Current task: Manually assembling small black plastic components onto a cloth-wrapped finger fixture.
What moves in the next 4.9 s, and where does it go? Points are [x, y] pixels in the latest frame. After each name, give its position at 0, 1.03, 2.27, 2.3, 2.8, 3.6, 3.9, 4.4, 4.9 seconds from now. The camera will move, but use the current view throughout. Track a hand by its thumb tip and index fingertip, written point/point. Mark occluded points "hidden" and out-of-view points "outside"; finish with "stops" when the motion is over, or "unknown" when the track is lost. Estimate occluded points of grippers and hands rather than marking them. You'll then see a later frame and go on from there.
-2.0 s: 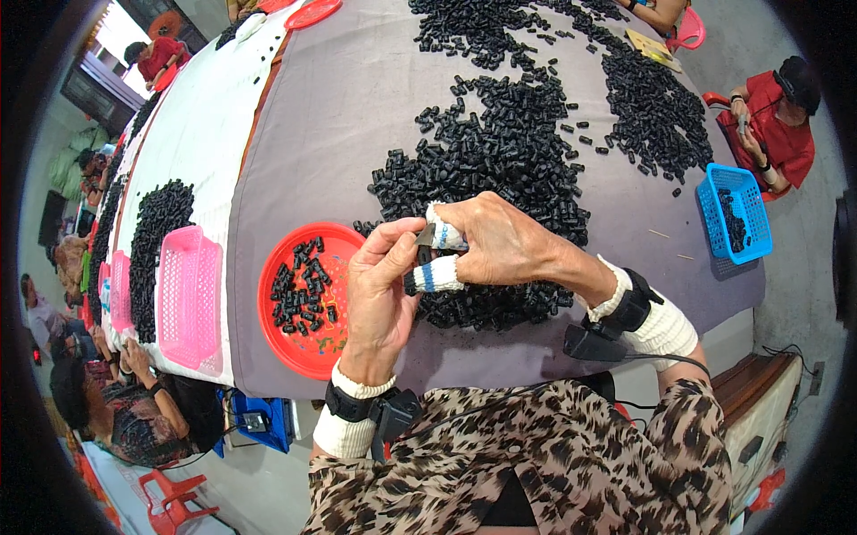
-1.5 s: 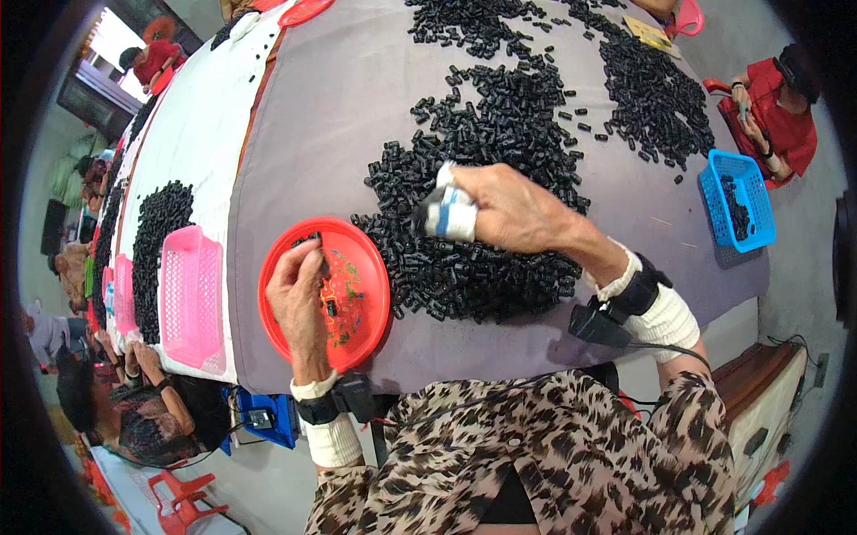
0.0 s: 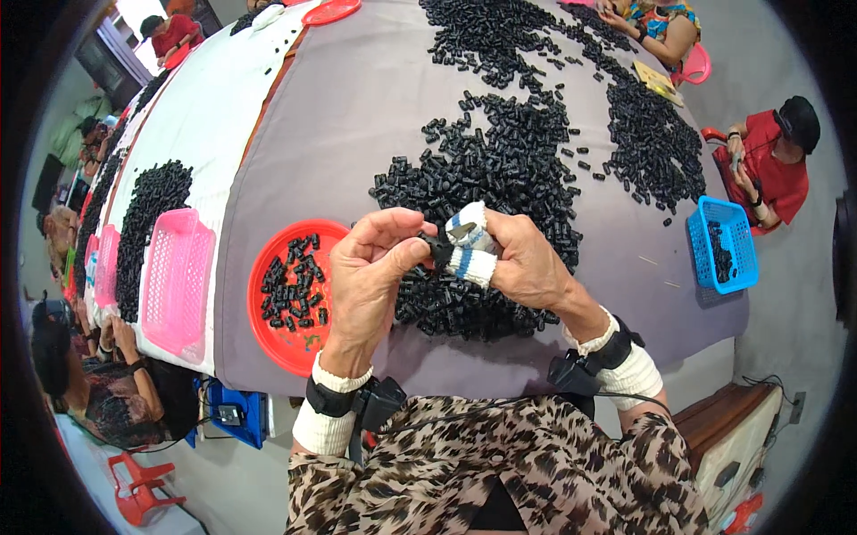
small cloth-wrapped metal blade: [462, 235] [452, 230] [444, 224] [443, 225] [434, 222] [434, 234] [437, 241] [439, 229] [441, 235]
left hand: [417, 239]/[417, 217] [400, 240]/[414, 215] [411, 237]/[420, 210] [409, 236]/[419, 211] [403, 231]/[413, 207] [412, 237]/[422, 213] [411, 235]/[420, 212] [414, 239]/[426, 214] [418, 238]/[428, 214]
right hand: [450, 257]/[454, 244] [435, 269]/[453, 240] [435, 260]/[456, 228] [435, 261]/[456, 229] [430, 264]/[450, 236] [432, 264]/[454, 243] stops

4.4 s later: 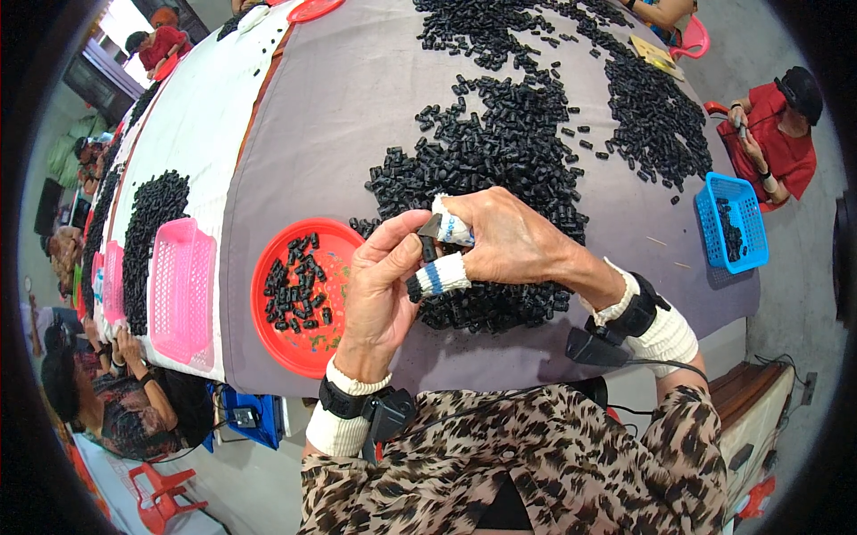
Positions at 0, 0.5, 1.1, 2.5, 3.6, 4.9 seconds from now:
small cloth-wrapped metal blade: [435, 227] [438, 233] [440, 227] [444, 221] [436, 233] [508, 204]
left hand: [408, 240]/[420, 213] [413, 239]/[422, 213] [416, 238]/[425, 212] [415, 228]/[424, 209] [409, 234]/[421, 216] [456, 245]/[453, 232]
right hand: [431, 276]/[453, 242] [433, 270]/[456, 247] [439, 273]/[458, 243] [440, 263]/[463, 238] [436, 275]/[462, 245] [513, 222]/[515, 216]

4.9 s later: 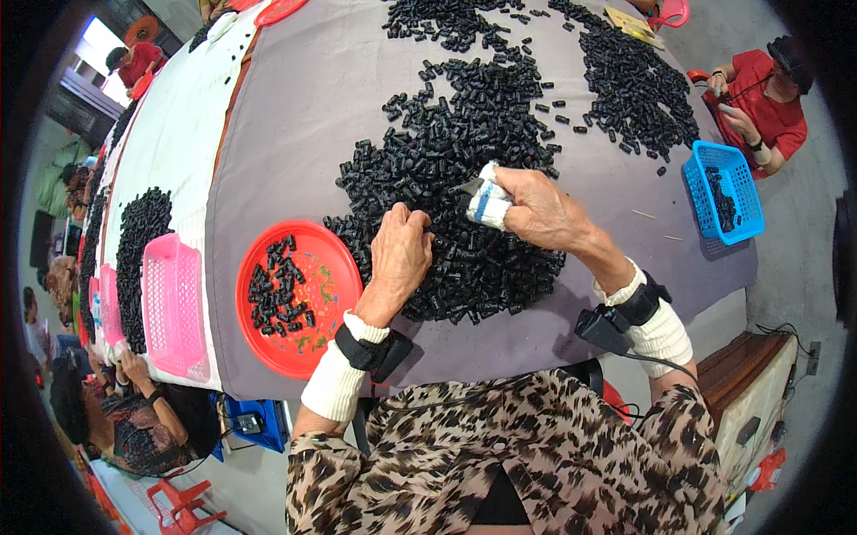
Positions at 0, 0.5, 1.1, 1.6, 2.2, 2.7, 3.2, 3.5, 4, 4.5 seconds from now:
small cloth-wrapped metal blade: [473, 187] [412, 206] [398, 186] [406, 176] [407, 196] [401, 206] [404, 212] [403, 211] [403, 216] [404, 221]
small black plastic component: hidden [391, 230] [357, 225] [368, 198] [382, 215] [389, 228] [396, 232] [397, 230] [397, 235] [399, 241]
left hand: [428, 234]/[424, 222] [376, 236]/[376, 222] [340, 229]/[340, 202] [346, 201]/[353, 173] [355, 208]/[372, 183] [366, 211]/[380, 188] [373, 213]/[387, 194] [376, 212]/[389, 193] [373, 215]/[391, 198] [377, 220]/[390, 203]
right hand: [479, 206]/[482, 200] [409, 235]/[409, 217] [379, 221]/[386, 190] [380, 209]/[389, 180] [394, 262]/[409, 209] [400, 246]/[425, 212] [416, 240]/[434, 219] [410, 245]/[431, 220] [402, 263]/[431, 225] [396, 274]/[433, 231]

